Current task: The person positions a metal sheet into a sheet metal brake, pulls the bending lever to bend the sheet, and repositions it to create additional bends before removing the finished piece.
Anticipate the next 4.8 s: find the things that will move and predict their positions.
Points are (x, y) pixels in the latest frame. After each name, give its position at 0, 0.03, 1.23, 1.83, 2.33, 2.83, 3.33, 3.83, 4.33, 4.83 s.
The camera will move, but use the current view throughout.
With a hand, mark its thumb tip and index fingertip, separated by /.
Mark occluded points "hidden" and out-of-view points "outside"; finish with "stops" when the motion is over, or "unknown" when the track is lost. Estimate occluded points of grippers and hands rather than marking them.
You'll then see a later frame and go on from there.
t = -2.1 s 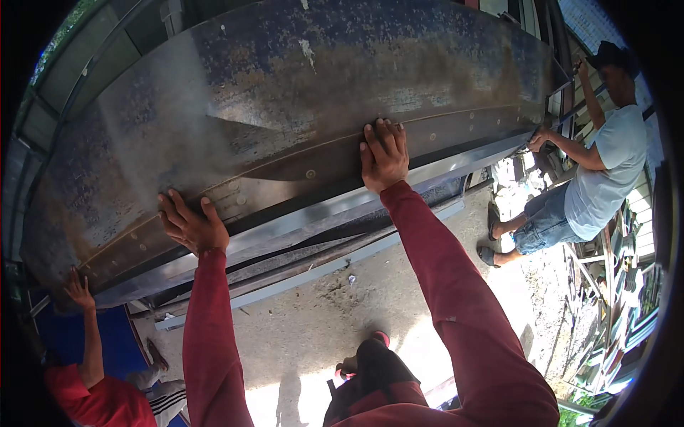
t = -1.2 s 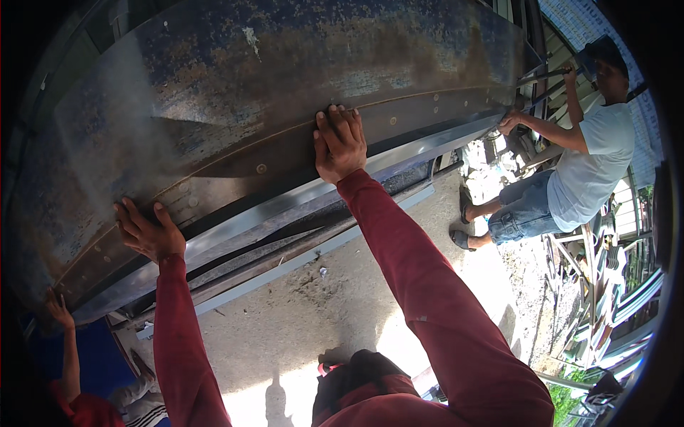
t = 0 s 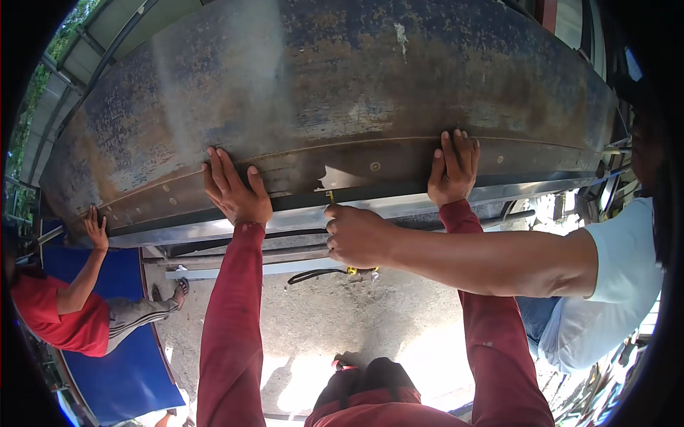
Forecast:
right hand: (438, 151)/(442, 134) (438, 150)/(442, 133) (355, 225)/(364, 218) (435, 149)/(439, 131) (435, 152)/(441, 132) (434, 151)/(440, 131) (432, 151)/(438, 131) (440, 165)/(449, 144) (400, 149)/(422, 124) (401, 149)/(423, 123)

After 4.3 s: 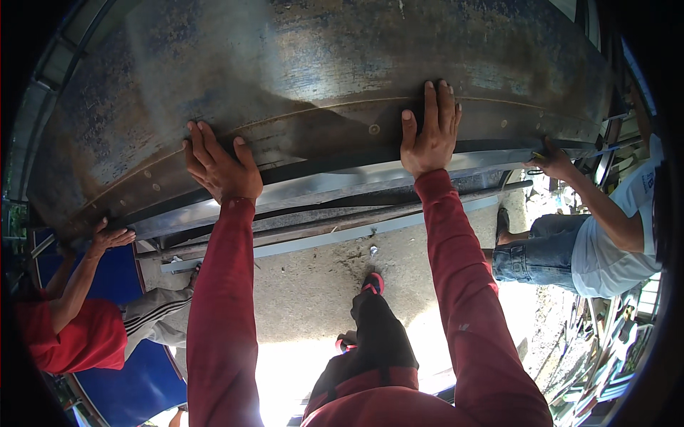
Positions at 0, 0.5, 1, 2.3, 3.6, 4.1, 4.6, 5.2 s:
brake bending lever bar: (351, 219) (351, 219) (351, 219) (351, 219) (351, 219) (351, 219) (351, 219) (320, 228)
left hand: (240, 139)/(202, 122) (241, 138)/(204, 120) (241, 137)/(204, 121) (245, 137)/(206, 119) (239, 136)/(204, 119) (241, 135)/(206, 118) (241, 131)/(204, 116) (214, 143)/(205, 128)

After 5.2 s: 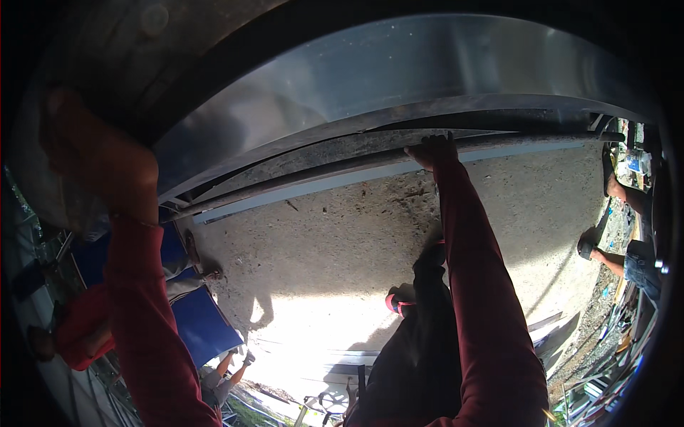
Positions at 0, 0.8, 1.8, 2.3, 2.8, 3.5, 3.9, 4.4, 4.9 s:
brake bending lever bar: (369, 160) (398, 245) (383, 387) (379, 380) (408, 312) (392, 207) stops
left hand: (92, 92)/(68, 81) (81, 103)/(69, 87) (303, 404)/(300, 394) (306, 391)/(301, 375) (345, 349)/(336, 327) (322, 343)/(317, 335) (333, 348)/(330, 337) (330, 348)/(327, 339) (347, 355)/(342, 345)
right hand: (414, 145)/(430, 133) (437, 250)/(445, 246) (450, 398)/(462, 389) (452, 394)/(466, 386) (472, 393)/(478, 386) (480, 388)/(482, 382) (477, 386)/(482, 378) (476, 397)/(475, 393) (478, 396)/(483, 391)

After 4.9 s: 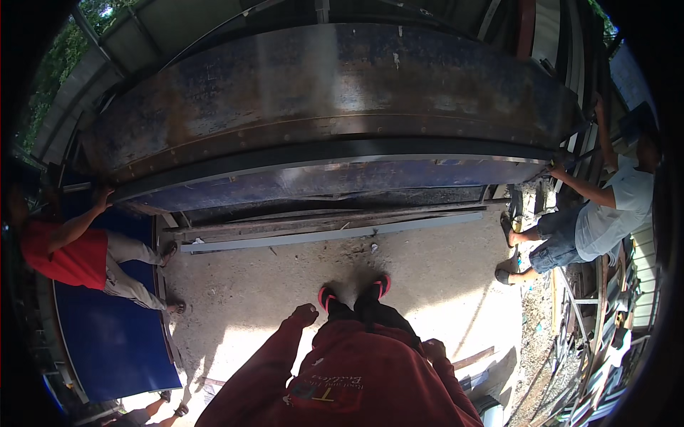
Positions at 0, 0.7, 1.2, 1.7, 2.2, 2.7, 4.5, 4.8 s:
long dark metal sheet: (347, 151) (347, 151) (331, 210) (330, 231) (283, 247) (253, 214) outside (287, 0)
left hand: (318, 312)/(313, 311) (280, 242)/(284, 242) (255, 235)/(267, 224) (250, 242)/(263, 233) (205, 248)/(208, 231) (169, 223)/(163, 195) (172, 143)/(122, 140) unknown
right hand: (419, 343)/(422, 345) (422, 341)/(423, 343) (427, 339)/(428, 340) (420, 345)/(420, 347) (407, 289)/(409, 281) (382, 238)/(392, 210) (369, 245)/(372, 228) (475, 173)/(479, 138)

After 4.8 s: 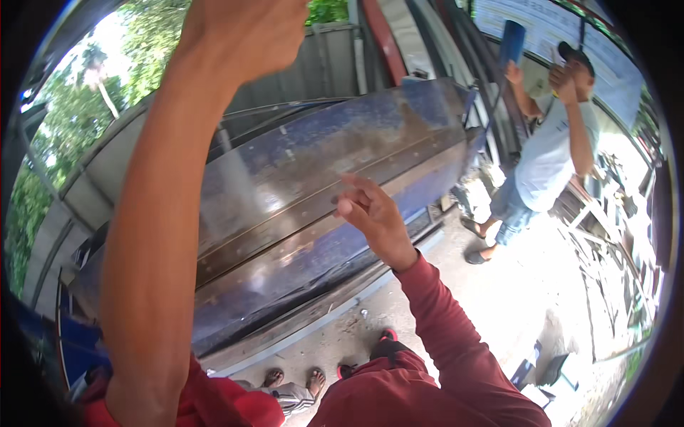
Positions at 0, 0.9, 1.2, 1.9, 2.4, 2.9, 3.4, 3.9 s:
long dark metal sheet: (185, 136) (398, 159) (402, 181) (389, 213) (369, 221) (350, 220) (353, 212) (354, 208)
left hand: outside/(266, 15) (258, 238)/(312, 232) (199, 321)/(180, 316) (238, 316)/(235, 313) (247, 299)/(254, 291) (258, 272)/(262, 269) (274, 261)/(276, 258) (270, 272)/(263, 262)
right hand: (345, 205)/(346, 180) (401, 179)/(384, 173) (393, 196)/(376, 195) (397, 213)/(385, 217) (399, 201)/(392, 207) (381, 197)/(381, 204) (387, 190)/(387, 198) (397, 179)/(395, 190)

